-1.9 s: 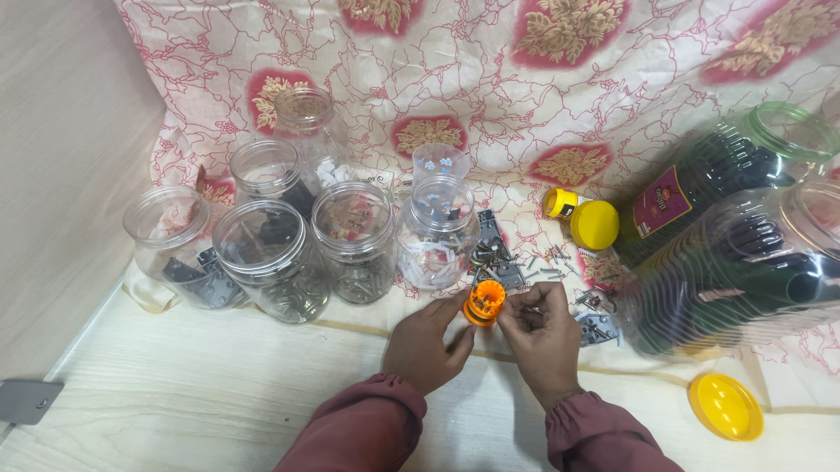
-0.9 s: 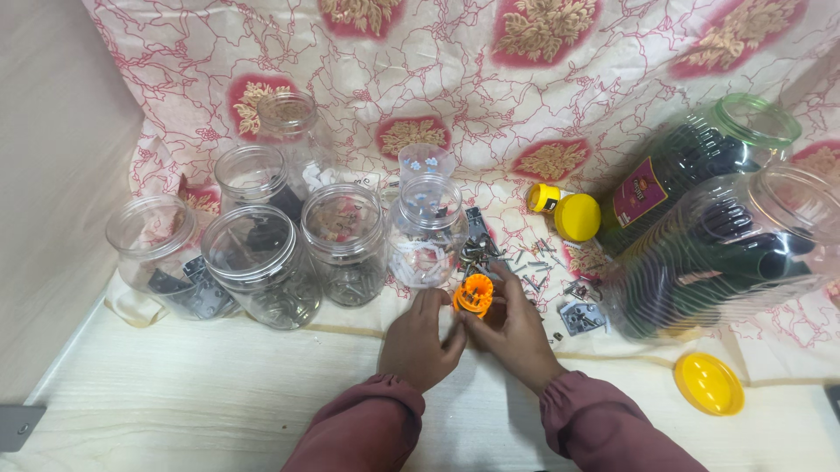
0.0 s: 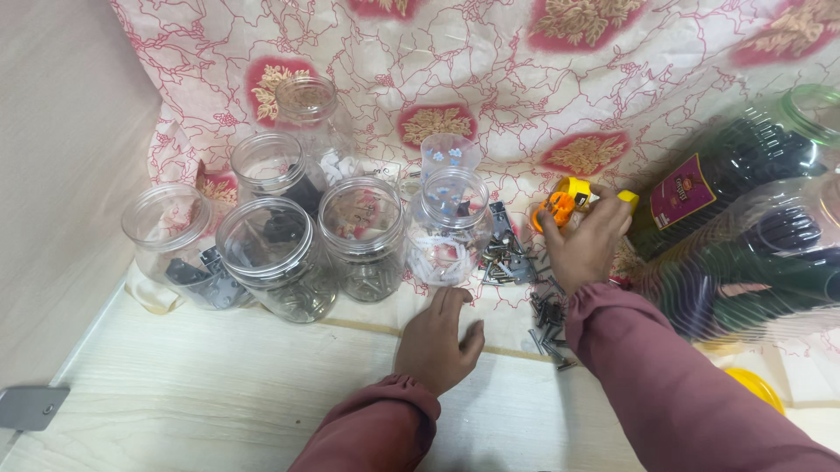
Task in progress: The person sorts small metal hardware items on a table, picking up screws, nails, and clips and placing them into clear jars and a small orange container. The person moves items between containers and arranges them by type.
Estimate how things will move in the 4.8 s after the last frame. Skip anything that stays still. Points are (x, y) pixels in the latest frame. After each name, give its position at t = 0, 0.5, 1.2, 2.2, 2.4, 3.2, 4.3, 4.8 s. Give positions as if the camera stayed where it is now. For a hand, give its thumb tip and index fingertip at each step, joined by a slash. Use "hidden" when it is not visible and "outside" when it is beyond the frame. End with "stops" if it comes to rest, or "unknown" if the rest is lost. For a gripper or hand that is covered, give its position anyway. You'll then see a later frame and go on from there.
flat grey metal plate: (505, 243) (497, 232) (539, 236) (561, 335) (549, 345) (335, 260) (128, 199) hidden
left hand: (479, 324)/(466, 301) (477, 329)/(467, 302) (477, 336)/(470, 307) (522, 273)/(523, 259) (506, 279)/(503, 268) (324, 232)/(293, 201) (136, 201)/(113, 196) (175, 205)/(136, 188)
right hand: (546, 217)/(595, 195) (491, 245)/(491, 202) (531, 241)/(537, 227) (539, 329)/(550, 318) (527, 340)/(541, 333) (535, 353)/(529, 330) (526, 373)/(524, 352) (524, 372)/(524, 353)

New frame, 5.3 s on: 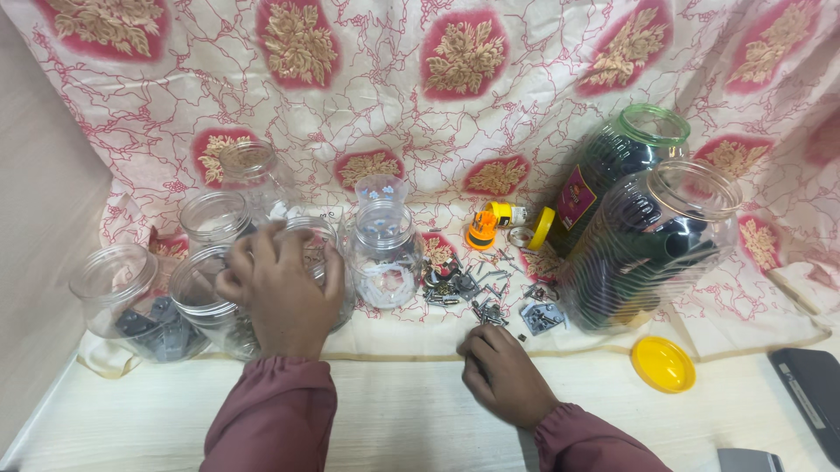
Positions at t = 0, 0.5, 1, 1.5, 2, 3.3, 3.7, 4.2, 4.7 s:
clear jar of screws: (319, 266) (319, 296) (458, 313) (508, 261) (458, 180) (397, 187) (420, 182) (458, 187) (458, 187)
clear jar of white plastic pieces: (386, 257) (386, 257) (386, 257) (386, 257) (386, 257) (386, 257) (386, 257) (392, 255) (445, 247)
left hand: (329, 251)/(310, 241) (355, 248)/(346, 281) (484, 283)/(460, 315) (335, 261)/(328, 234) (366, 303)/(351, 266) (364, 302)/(356, 272) (365, 305)/(356, 272) (366, 305)/(357, 272) (364, 271)/(369, 245)
right hand: (469, 365)/(465, 353) (472, 364)/(470, 353) (432, 366)/(481, 276) (472, 283)/(535, 227) (424, 208)/(479, 167) (419, 221)/(422, 185) (427, 207)/(424, 176) (419, 249)/(403, 215) (460, 261)/(480, 246)

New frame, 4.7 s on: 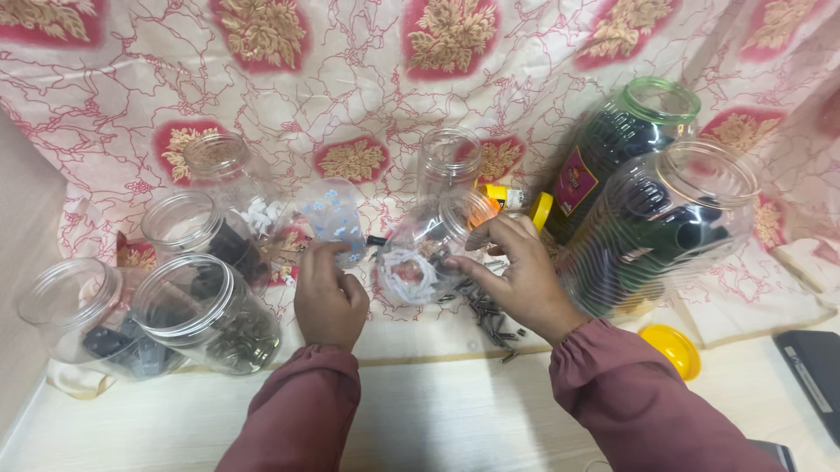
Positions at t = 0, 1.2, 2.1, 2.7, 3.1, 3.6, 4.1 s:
clear jar of white plastic pieces: (433, 249) (412, 235) (346, 270) stops
small black-handled screwdriver: (378, 241) hidden (435, 294) (480, 260) (476, 262) (485, 265) (480, 252)
left hand: (345, 278)/(348, 250) (427, 324)/(431, 308) (440, 304)/(437, 290) (494, 271)/(482, 255) (487, 282)/(474, 252) (484, 283)/(480, 260) (498, 265)/(483, 240)
right hand: (451, 267)/(473, 248) (421, 248)/(433, 232) (425, 260)/(435, 222) (508, 274)/(486, 269) (503, 283)/(486, 275) (503, 293)/(494, 275) (508, 274)/(493, 253)

